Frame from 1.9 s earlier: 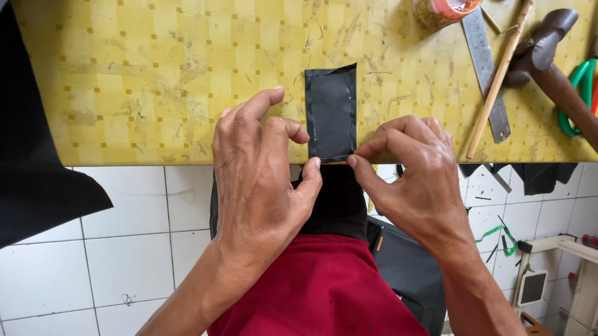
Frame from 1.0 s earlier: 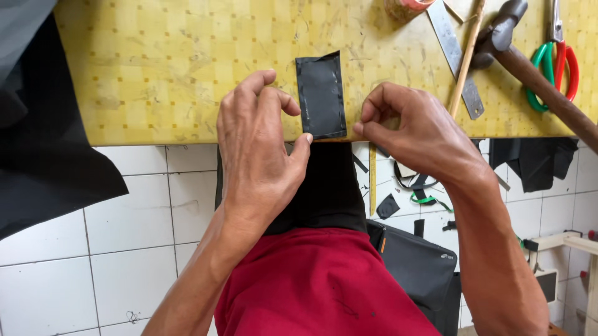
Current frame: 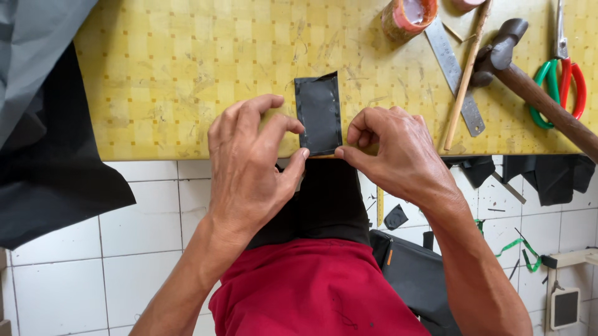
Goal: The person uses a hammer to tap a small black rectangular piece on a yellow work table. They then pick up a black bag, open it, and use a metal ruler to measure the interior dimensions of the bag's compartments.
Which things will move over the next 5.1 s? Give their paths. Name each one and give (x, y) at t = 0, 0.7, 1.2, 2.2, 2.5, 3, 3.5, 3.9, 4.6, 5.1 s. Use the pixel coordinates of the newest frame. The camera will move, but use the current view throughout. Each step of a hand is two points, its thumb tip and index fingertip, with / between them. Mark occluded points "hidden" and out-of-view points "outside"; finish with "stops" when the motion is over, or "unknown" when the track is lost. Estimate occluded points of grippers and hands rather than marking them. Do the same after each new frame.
small black rectangular fabric piece: (319, 115) (331, 118) (336, 122) (336, 122) (336, 122) (338, 125) (352, 99) (350, 98) (350, 100) (344, 108)
hammer with wooden handle: (536, 97) (533, 102) (589, 76) (430, 171) (440, 172) (448, 165) (447, 161) (444, 146) (460, 154) (437, 121)
left hand: (301, 157)/(300, 139) (299, 139)/(309, 127) (323, 128)/(312, 92) (280, 143)/(278, 137) (308, 168)/(306, 162) (315, 157)/(310, 156) (312, 113)/(324, 108) (333, 174)/(323, 134) (337, 179)/(324, 133) (337, 174)/(320, 133)
right hand: (340, 158)/(357, 155) (496, 100)/(511, 70) (595, 105)/(557, 120) (357, 177)/(354, 150) (366, 178)/(366, 159) (400, 168)/(413, 162) (396, 161)/(398, 134) (387, 145)/(401, 140) (392, 150)/(397, 136) (364, 115)/(369, 96)

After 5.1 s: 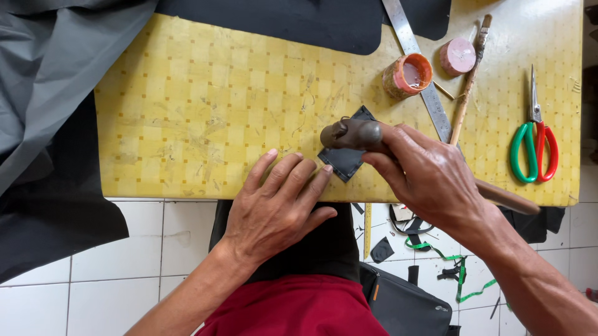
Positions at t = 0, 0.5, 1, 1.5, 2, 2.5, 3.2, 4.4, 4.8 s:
small black rectangular fabric piece: (349, 149) (350, 148) (351, 147) (356, 146) (354, 144) (355, 141) (351, 173) (353, 155) (356, 154)
hammer with wooden handle: (435, 168) (445, 164) (447, 162) (463, 152) (477, 181) (456, 202) (548, 173) (529, 161) (529, 161)
left hand: (342, 215)/(327, 173) (341, 214)/(327, 173) (342, 215)/(329, 172) (341, 213)/(330, 173) (342, 210)/(330, 173) (337, 206)/(330, 173) (341, 217)/(327, 188) (348, 209)/(342, 189) (346, 193)/(342, 188)
right hand: (369, 159)/(374, 142) (373, 156)/(380, 137) (372, 155)/(376, 133) (397, 136)/(400, 122) (416, 167)/(424, 160) (391, 199)/(396, 180) (492, 141)/(512, 116) (378, 194)/(374, 182) (361, 196)/(372, 184)

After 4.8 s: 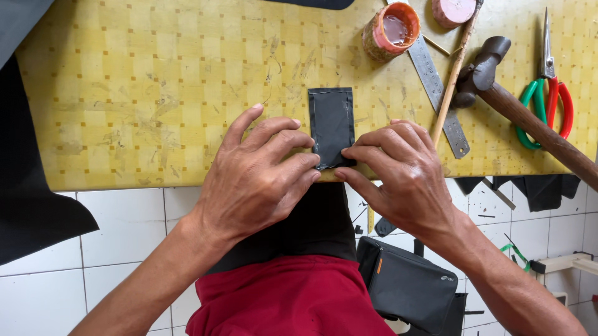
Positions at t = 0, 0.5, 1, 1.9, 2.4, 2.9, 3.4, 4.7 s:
small black rectangular fabric piece: (332, 127) (333, 126) (333, 125) (335, 131) (338, 115) (335, 112) (334, 109) (336, 115)
hammer with wooden handle: (534, 128) (534, 128) (534, 128) (546, 135) (593, 103) (429, 183) (434, 182) (464, 177)
left hand: (317, 172)/(312, 167) (314, 164)/(311, 166) (314, 167)/(314, 152) (311, 170)/(321, 163) (294, 148)/(316, 140) (288, 141)/(319, 126) (293, 142)/(313, 126) (312, 150)/(315, 127)
right hand: (336, 174)/(348, 160) (333, 166)/(349, 157) (328, 169)/(352, 158) (480, 124)/(503, 82) (578, 117)/(571, 125) (366, 177)/(372, 154) (357, 174)/(360, 146) (406, 172)/(415, 157)

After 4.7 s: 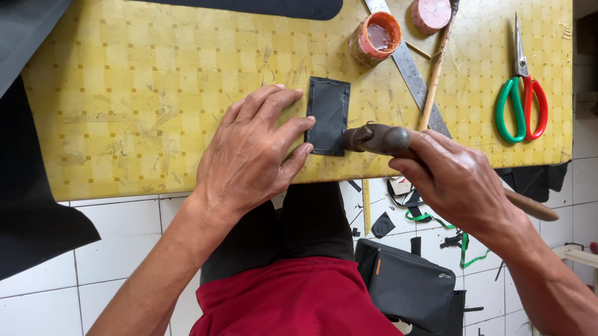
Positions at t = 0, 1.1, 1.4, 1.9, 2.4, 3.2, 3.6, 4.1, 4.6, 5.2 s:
small black rectangular fabric piece: (327, 116) (330, 118) (326, 115) (293, 135) outside outside outside outside outside outside
hammer with wooden handle: (448, 168) (538, 151) (552, 136) (530, 123) (526, 42) stops
left hand: (306, 151)/(308, 128) (308, 152)/(316, 118) (314, 171)/(319, 139) (263, 148)/(259, 130) outside outside outside outside outside outside
right hand: (396, 167)/(404, 153) (481, 132)/(498, 104) (479, 105)/(494, 76) (464, 112)/(470, 75) outside outside outside outside outside outside

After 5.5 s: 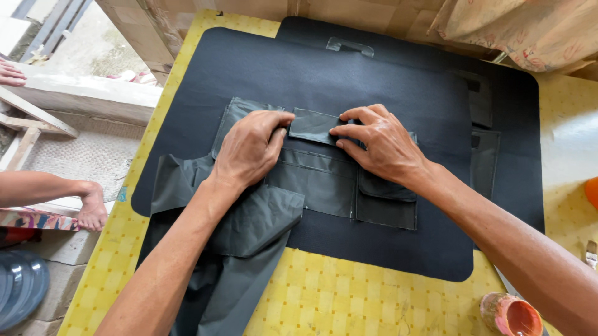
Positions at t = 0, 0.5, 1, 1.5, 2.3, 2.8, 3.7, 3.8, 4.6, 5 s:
small black rectangular fabric piece: (316, 126) (318, 129) (318, 130) (319, 129) (331, 115) outside outside outside outside outside
left hand: (282, 134)/(294, 124) (303, 141)/(300, 123) (304, 143)/(301, 128) (301, 134)/(297, 111) (281, 120)/(293, 102) (296, 143)/(306, 120) outside outside outside outside
right hand: (339, 147)/(333, 137) (335, 145)/(337, 138) (332, 148)/(336, 125) (328, 150)/(333, 126) (347, 121)/(353, 110) outside outside outside outside outside

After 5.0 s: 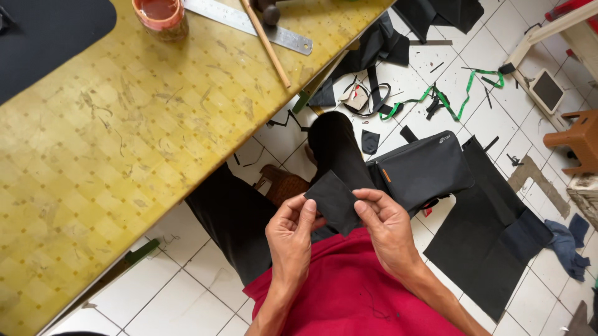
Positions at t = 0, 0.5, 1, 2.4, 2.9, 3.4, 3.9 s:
small black rectangular fabric piece: (335, 202) (165, 145) (130, 145) stops
round pink jar lid: outside outside outside (152, 1) outside stops
left hand: (312, 208)/(315, 202) (143, 142)/(136, 133) (93, 132)/(66, 114) (87, 133)/(56, 116) (85, 131)/(48, 112) (193, 117)/(187, 103) (302, 88)/(293, 63)
right hand: (358, 211)/(355, 199) (370, 108)/(368, 94) outside (161, 27)/outside outside (294, 62)/(293, 36) (316, 70)/(319, 59)

